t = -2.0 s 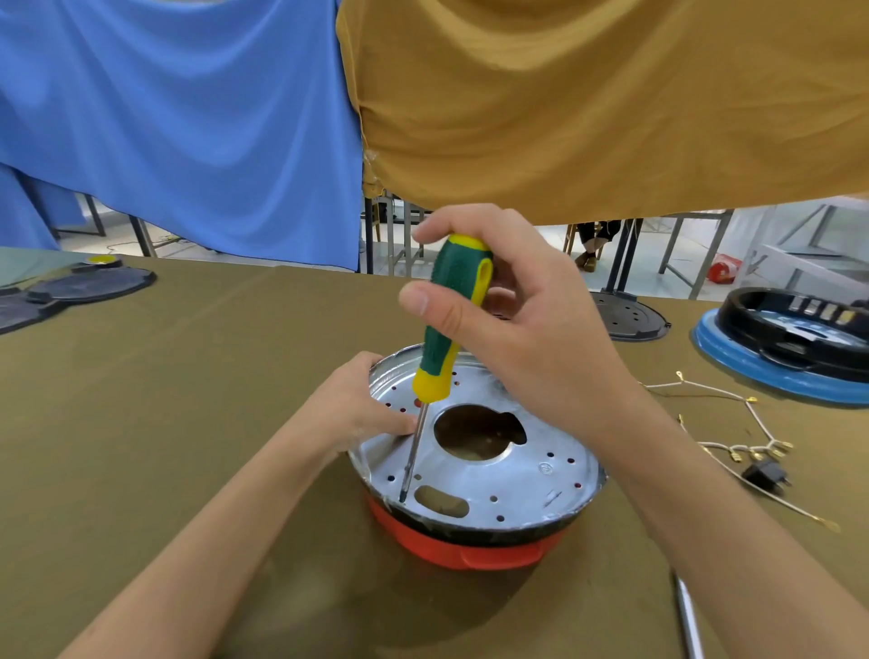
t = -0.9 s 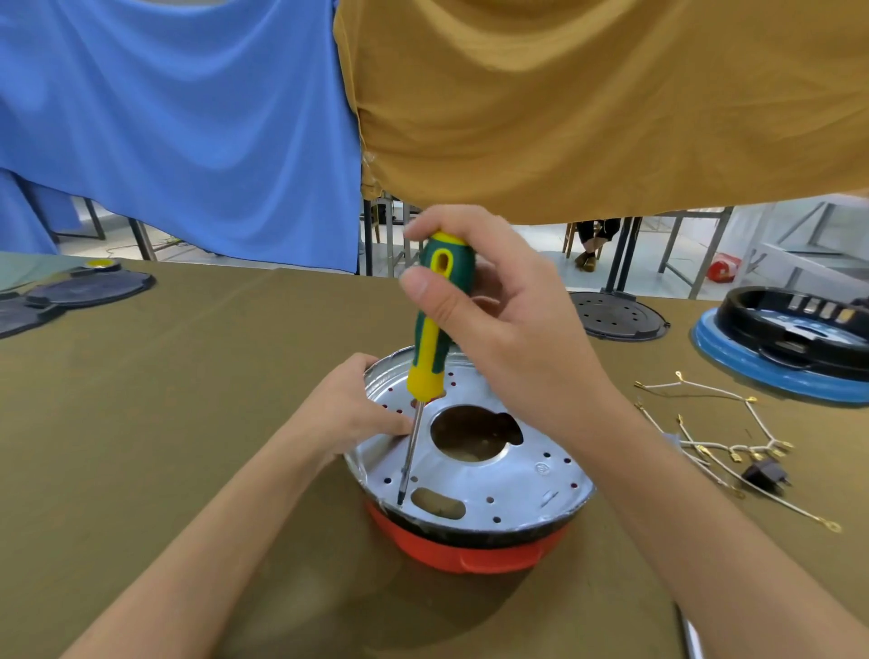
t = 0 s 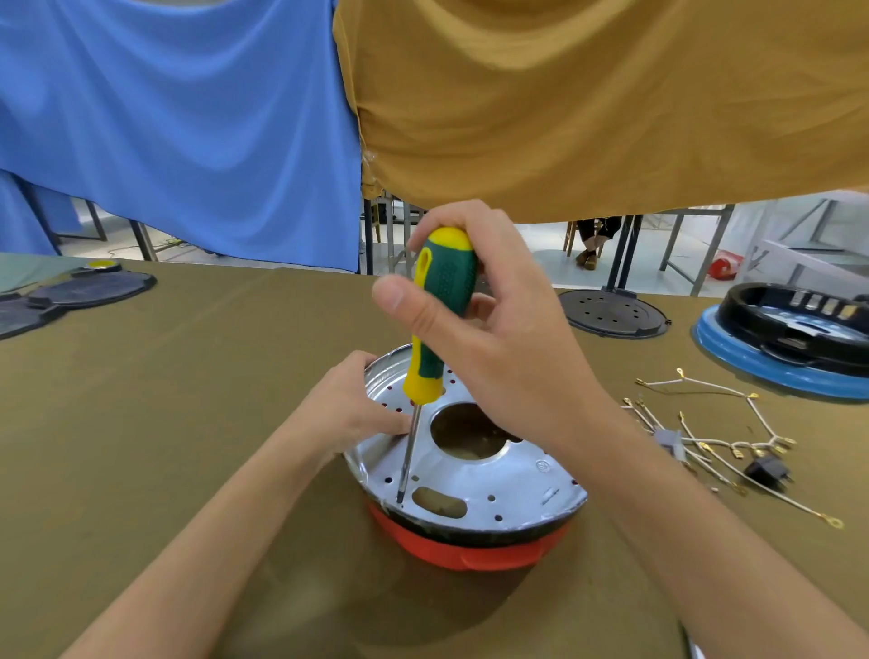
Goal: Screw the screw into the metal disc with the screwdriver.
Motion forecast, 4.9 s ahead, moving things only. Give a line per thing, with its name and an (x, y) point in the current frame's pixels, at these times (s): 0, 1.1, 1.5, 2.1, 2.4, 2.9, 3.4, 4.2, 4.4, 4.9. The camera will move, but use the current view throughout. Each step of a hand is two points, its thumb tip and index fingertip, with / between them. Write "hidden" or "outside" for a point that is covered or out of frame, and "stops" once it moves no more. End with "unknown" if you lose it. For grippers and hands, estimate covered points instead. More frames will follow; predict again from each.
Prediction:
green and yellow screwdriver: (428, 363) (429, 356) (453, 342) (455, 346) (467, 348) (464, 350) (461, 349) (452, 350) (442, 348) (417, 362)
perforated metal disc: (471, 443) (468, 431) (462, 414) (462, 417) (463, 415) (465, 416) (465, 417) (467, 417) (467, 418) (470, 423)
left hand: (413, 425)/(392, 371) (369, 389)/(382, 367) (343, 400)/(370, 391) (343, 400)/(362, 392) (339, 402)/(350, 393) (340, 404)/(355, 393) (338, 407)/(347, 393) (340, 409)/(350, 396) (340, 410)/(351, 397) (342, 397)/(369, 383)
right hand: (376, 277)/(400, 254) (408, 285)/(407, 224) (448, 265)/(455, 214) (451, 272)/(457, 236) (469, 278)/(475, 251) (467, 275)/(472, 240) (464, 273)/(471, 239) (449, 279)/(459, 240) (442, 285)/(444, 235) (384, 305)/(399, 243)

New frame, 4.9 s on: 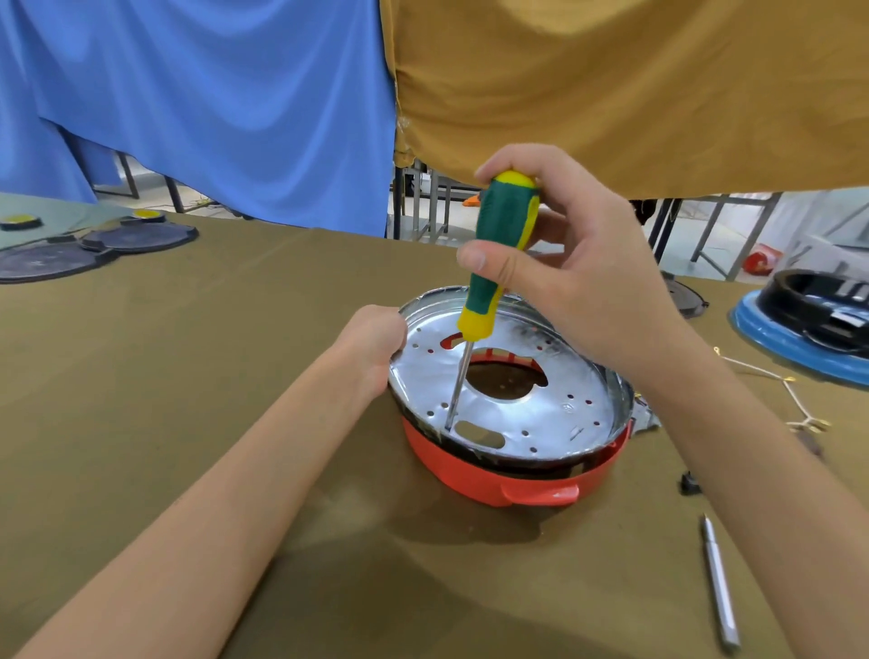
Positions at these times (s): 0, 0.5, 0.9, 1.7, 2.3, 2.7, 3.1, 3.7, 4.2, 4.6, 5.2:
perforated metal disc: (508, 380) (516, 388) (521, 397) stops
left hand: (387, 347)/(413, 335) (404, 355)/(420, 333) (407, 363)/(430, 356) (408, 365)/(431, 357) (406, 366)/(434, 355) (404, 365)/(433, 357) (404, 365)/(433, 354) (403, 363)/(439, 357) (405, 365)/(437, 363) (402, 365)/(440, 360) (405, 366)/(452, 351)
right hand: (460, 243)/(474, 186) (493, 211)/(468, 167) (484, 213)/(475, 180) (484, 207)/(476, 185) (477, 216)/(481, 201) (485, 207)/(504, 213) (500, 220)/(471, 167) (489, 217)/(500, 210) (473, 235)/(484, 213) (496, 229)/(468, 184) (486, 223)/(508, 217)

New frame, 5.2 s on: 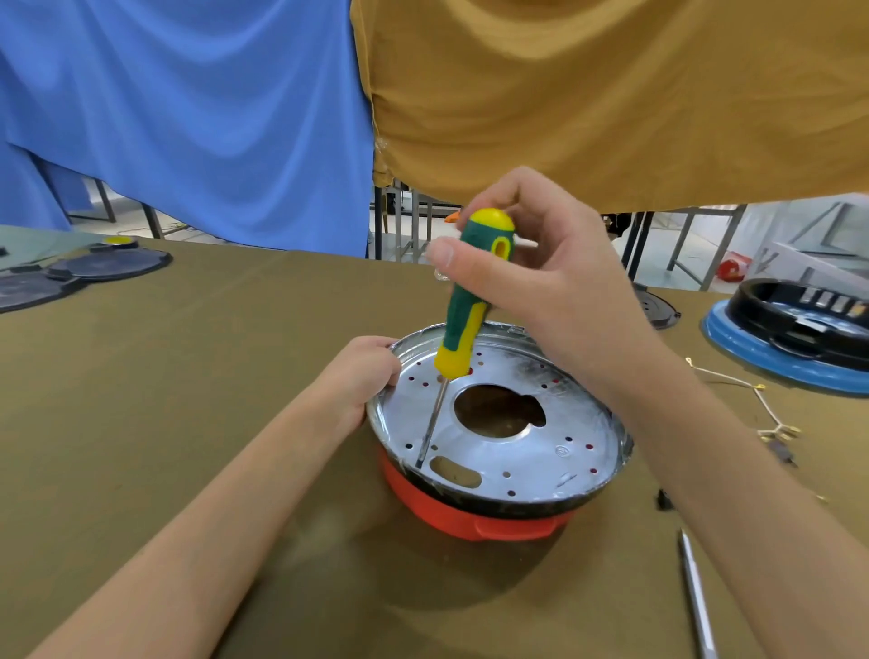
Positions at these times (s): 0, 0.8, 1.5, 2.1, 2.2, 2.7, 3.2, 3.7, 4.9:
green and yellow screwdriver: (460, 337) (464, 338) (449, 337) (445, 336) (438, 336) (432, 334) (434, 335) (433, 335) (547, 270)
left hand: (379, 390)/(426, 373) (378, 388)/(419, 370) (391, 384)/(420, 376) (382, 389)/(412, 389) (383, 387)/(415, 385) (394, 383)/(426, 377) (393, 381)/(420, 378) (396, 382)/(424, 372) (397, 391)/(424, 368)
right hand: (445, 249)/(469, 242) (483, 244)/(441, 214) (415, 240)/(443, 252) (425, 246)/(435, 225) (441, 245)/(413, 199) (437, 245)/(415, 203) (432, 254)/(426, 215) (432, 263)/(440, 223) (593, 171)/(588, 148)

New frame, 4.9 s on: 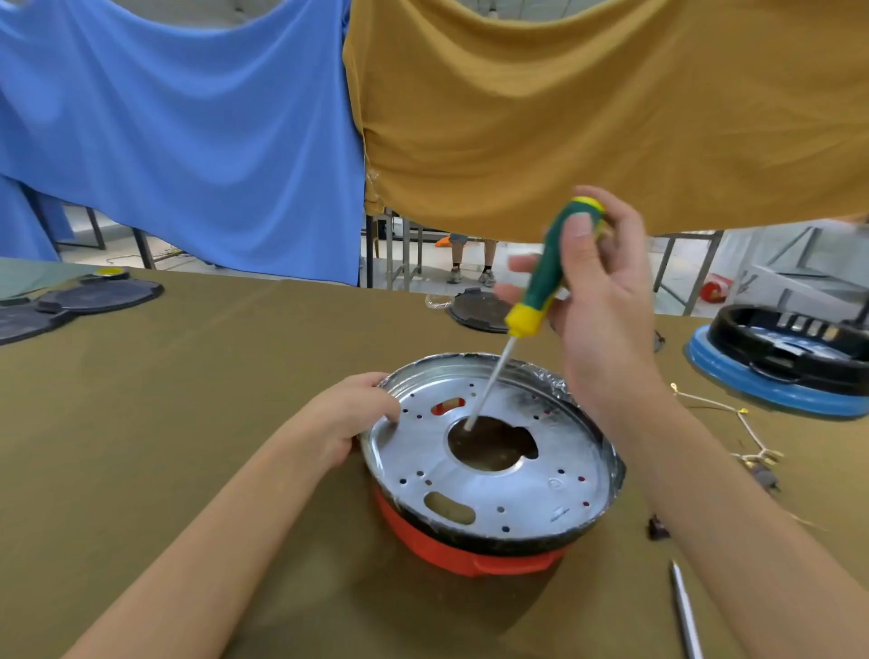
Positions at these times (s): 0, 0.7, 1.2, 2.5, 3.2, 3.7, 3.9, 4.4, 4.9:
green and yellow screwdriver: (531, 308) (644, 436) (682, 417) (759, 398) (553, 366) (537, 391) (537, 386) (533, 405) (533, 408)
perforated metal disc: (492, 448) (477, 439) (480, 441) (477, 438) (488, 446) stops
red round plastic base: (471, 560) (474, 548) (490, 553) stops
left hand: (388, 424)/(415, 400) (377, 431)/(395, 395) (396, 410)/(419, 391) (392, 420)/(387, 379) (383, 434)/(406, 379) (378, 444)/(400, 377) (372, 442)/(390, 373) (375, 441)/(393, 375) (370, 443)/(386, 373)
right hand: (569, 219)/(565, 198) (684, 389)/(675, 419) (694, 442)/(664, 436) (675, 450)/(713, 439) (561, 444)/(573, 430) (567, 475)/(563, 452) (565, 465)/(562, 445) (569, 483)/(562, 454) (571, 493)/(563, 454)

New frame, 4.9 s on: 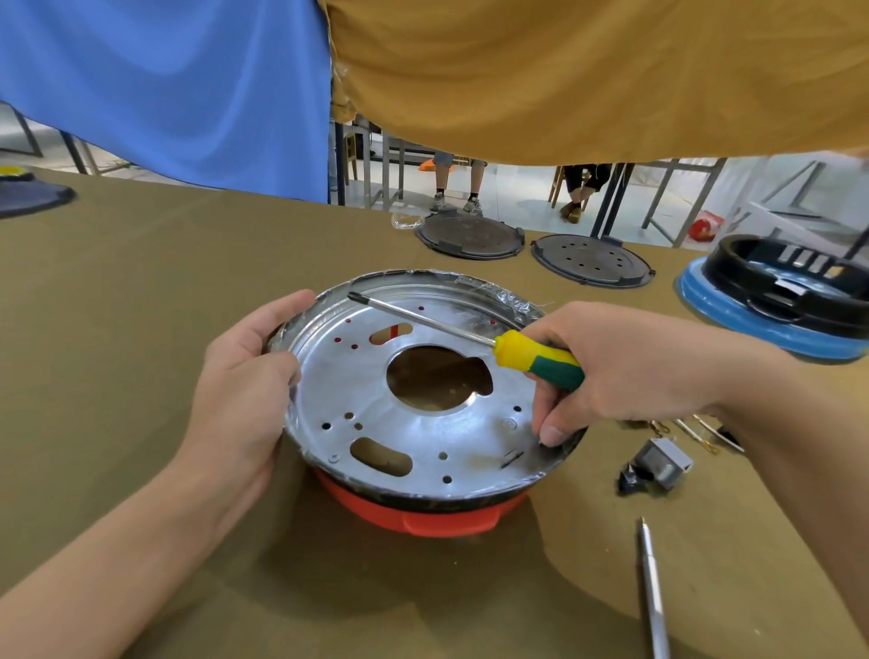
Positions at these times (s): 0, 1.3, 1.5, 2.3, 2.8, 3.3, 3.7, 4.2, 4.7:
green and yellow screwdriver: (496, 344) (487, 350) (484, 357) (491, 349) (487, 355) (493, 345) (489, 357) (492, 356) (529, 301)
left hand: (294, 383)/(315, 297) (297, 385)/(312, 299) (300, 385)/(315, 300) (300, 385)/(315, 302) (299, 386)/(316, 300) (299, 386)/(315, 304) (300, 386)/(317, 304) (300, 386)/(320, 301) (314, 364)/(333, 301)
right hand: (534, 447)/(528, 402) (539, 436)/(529, 393) (531, 445)/(513, 397) (538, 441)/(529, 400) (540, 441)/(534, 400) (538, 437)/(545, 396) (549, 437)/(544, 402) (544, 439)/(545, 405) (529, 381)/(567, 376)

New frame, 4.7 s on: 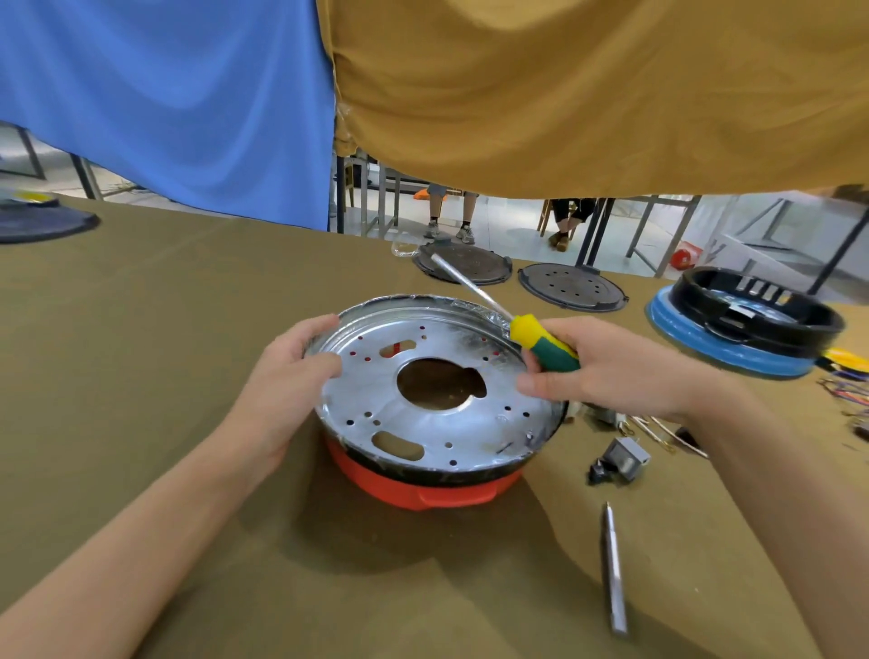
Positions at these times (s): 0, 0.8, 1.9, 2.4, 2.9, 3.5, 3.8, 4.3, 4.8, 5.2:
green and yellow screwdriver: (511, 319) (589, 333) (560, 387) (560, 380) (556, 288) (566, 283) (567, 273) (565, 278) (584, 278) (588, 273)
perforated metal disc: (439, 387) (417, 362) (365, 318) (369, 317) (398, 343) (401, 342) (420, 367) stops
red round plastic base: (426, 495) (445, 491) hidden hidden (383, 464) (388, 436) (418, 460) stops
left hand: (332, 371)/(348, 319) (306, 302)/(349, 305) (249, 282)/(284, 278) (252, 277)/(289, 274) (302, 298)/(344, 292) (264, 279)/(349, 298) (305, 341)/(314, 410) (497, 378)/(493, 357) (499, 334)/(487, 362) (463, 337)/(480, 338)
right hand: (511, 384)/(541, 380) (526, 379)/(552, 374) (566, 393)/(564, 384) (561, 388)/(556, 367) (545, 249)/(569, 203) (557, 237)/(581, 195) (572, 226)/(594, 189) (579, 226)/(603, 203) (603, 227)/(626, 209) (613, 225)/(639, 210)

